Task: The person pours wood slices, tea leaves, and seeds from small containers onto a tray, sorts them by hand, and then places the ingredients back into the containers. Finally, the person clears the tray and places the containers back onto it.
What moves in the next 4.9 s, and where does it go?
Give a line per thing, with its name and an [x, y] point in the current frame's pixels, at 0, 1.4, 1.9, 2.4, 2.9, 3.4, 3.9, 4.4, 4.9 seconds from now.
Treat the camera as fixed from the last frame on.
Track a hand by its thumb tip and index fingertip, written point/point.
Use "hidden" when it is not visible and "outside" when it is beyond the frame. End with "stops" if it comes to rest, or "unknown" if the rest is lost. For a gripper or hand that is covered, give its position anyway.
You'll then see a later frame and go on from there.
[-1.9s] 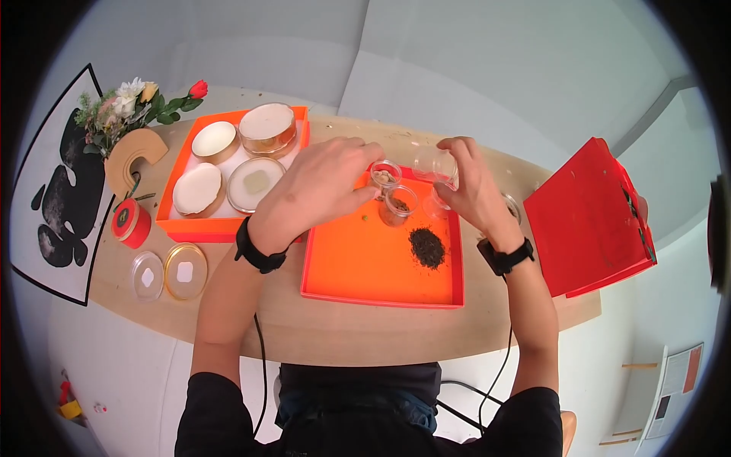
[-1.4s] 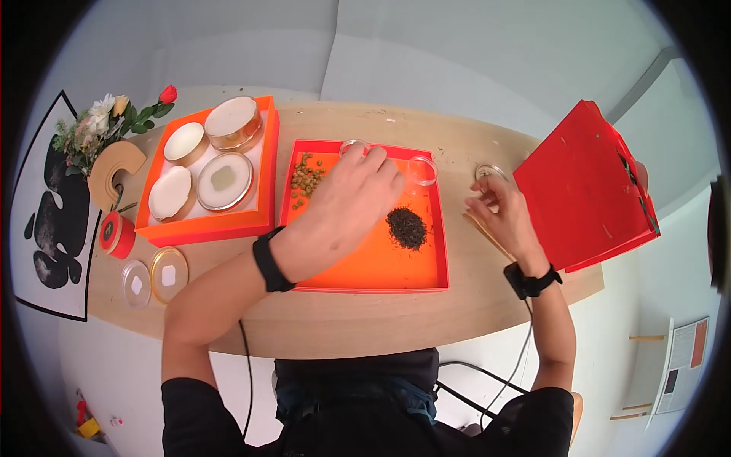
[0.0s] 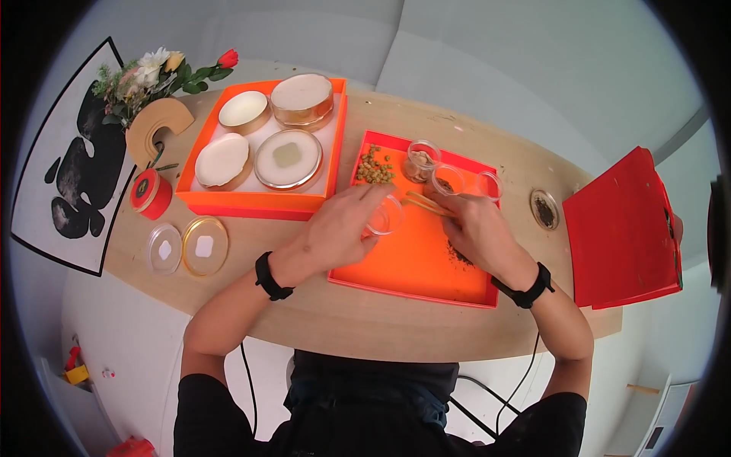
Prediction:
small clear plastic jar: [383, 215] [384, 224] [385, 226] [384, 227] [387, 226] [384, 227] [385, 232] [390, 239] [390, 239]
bamboo tongs: [427, 203] [423, 210] [415, 186] [407, 192] [433, 195] [423, 186] [402, 188] [400, 188] [420, 219]
left hand: [374, 238]/[390, 195] [381, 248]/[389, 200] [369, 241]/[390, 208] [367, 243]/[387, 209] [378, 249]/[390, 207] [378, 254]/[387, 207] [373, 257]/[388, 207] [354, 205]/[380, 178] [364, 171]/[374, 163]
right hand: [453, 217]/[439, 195] [453, 228]/[447, 214] [434, 199]/[435, 193] [431, 202]/[431, 203] [457, 214]/[457, 209] [441, 202]/[439, 194] [425, 200]/[425, 195] [426, 201]/[425, 197] [449, 232]/[450, 228]

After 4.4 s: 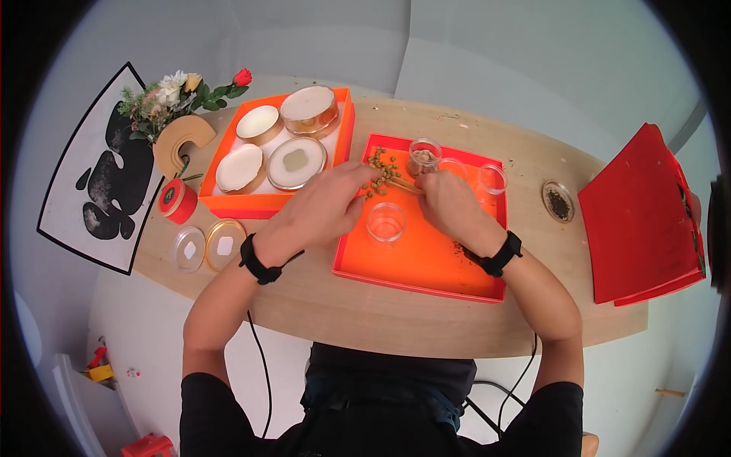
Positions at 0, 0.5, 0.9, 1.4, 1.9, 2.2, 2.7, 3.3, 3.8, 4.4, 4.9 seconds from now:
bamboo tongs: [402, 185] [412, 209] [441, 201] [452, 197] [454, 197] [455, 198] [464, 190] [485, 164] stops
left hand: [353, 200]/[376, 174] [367, 171]/[376, 163] [369, 179]/[376, 169] [371, 183]/[376, 177] [369, 180]/[369, 175] [363, 179]/[364, 175] [390, 224]/[391, 216] [353, 190]/[360, 169] [358, 205]/[366, 180] [351, 204]/[357, 184] [348, 200]/[355, 180]
right hand: [428, 196]/[427, 192] [441, 220]/[442, 216] [467, 214]/[467, 208] [480, 212]/[481, 203] [483, 210]/[482, 199] [484, 210]/[481, 199] [486, 204]/[490, 194] [503, 178]/[504, 173] [506, 182]/[501, 174] [496, 183]/[503, 180] [492, 181]/[503, 181]

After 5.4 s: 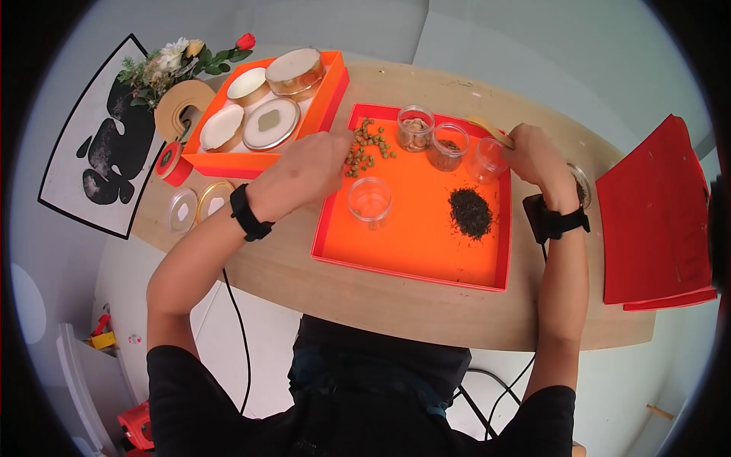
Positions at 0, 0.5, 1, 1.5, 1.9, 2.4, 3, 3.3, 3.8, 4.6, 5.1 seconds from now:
left hand: [338, 164]/[343, 145] [340, 158]/[351, 139] [370, 157]/[378, 142] [369, 152]/[373, 146] [372, 148]/[376, 140] [371, 177]/[370, 167] [370, 181]/[372, 171] [371, 185]/[369, 173] [367, 184]/[367, 175] [389, 153]/[398, 143] [380, 152]/[386, 147]

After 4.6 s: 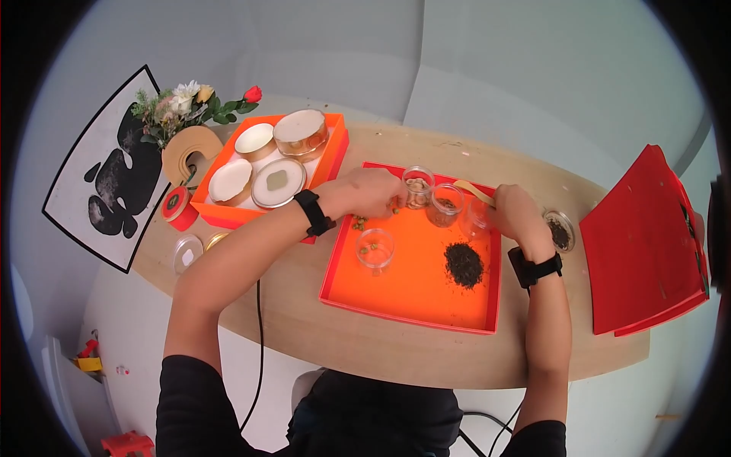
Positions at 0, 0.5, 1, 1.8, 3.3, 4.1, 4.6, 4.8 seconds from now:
bamboo tongs: [475, 192] [476, 193] [476, 194] [475, 193] [474, 192] [474, 192] [495, 189] [482, 189]
left hand: [387, 215]/[394, 205] [378, 213]/[384, 209] [367, 236]/[368, 228] [384, 205]/[388, 192] [374, 238]/[377, 235] [384, 236]/[382, 224] [383, 184]/[380, 164] [378, 182]/[374, 163]

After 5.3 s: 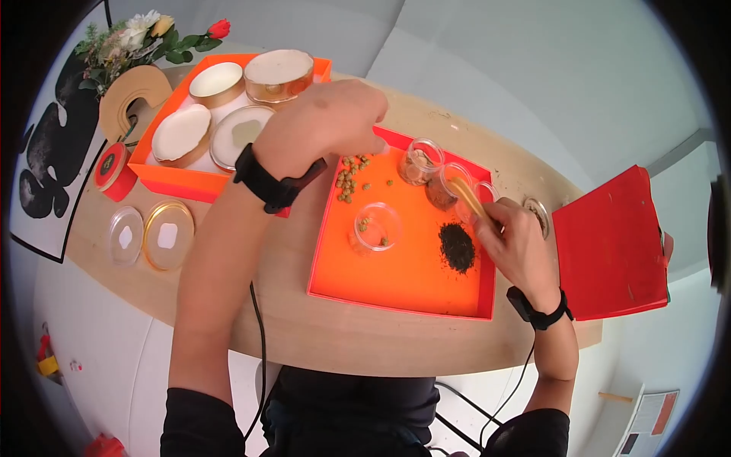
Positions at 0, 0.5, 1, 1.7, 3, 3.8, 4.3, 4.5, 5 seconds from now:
bamboo tongs: [473, 202] [507, 246] [501, 248] [501, 248] [501, 248] hidden hidden hidden hidden
left hand: [370, 146]/[362, 120] [357, 141]/[342, 127] [355, 146]/[344, 127] [345, 169]/[345, 164] [336, 175]/[326, 180] [342, 175]/[324, 177] [341, 174]/[329, 172] [340, 176]/[326, 174] [337, 175]/[326, 179]
right hand: [482, 221]/[487, 213] [507, 255]/[508, 244] [491, 215]/[490, 203] [390, 167]/[392, 165] [385, 145]/[380, 141] [368, 135]/[365, 132] [356, 159]/[356, 153] [357, 171]/[359, 165] [381, 161]/[380, 151]

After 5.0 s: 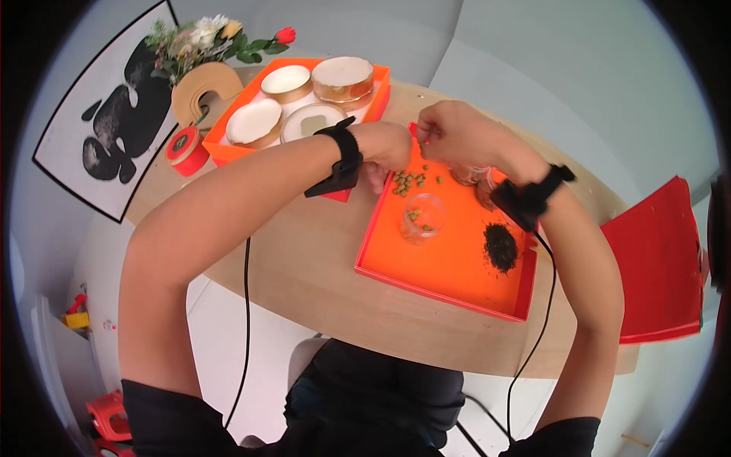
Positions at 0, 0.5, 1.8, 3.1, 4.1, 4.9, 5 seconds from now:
right hand: [431, 156]/[431, 148] [440, 211]/[438, 199] [436, 166]/[433, 160] [443, 188]/[439, 185] [435, 172]/[435, 169] [448, 173]/[447, 168] [449, 183]/[446, 177]

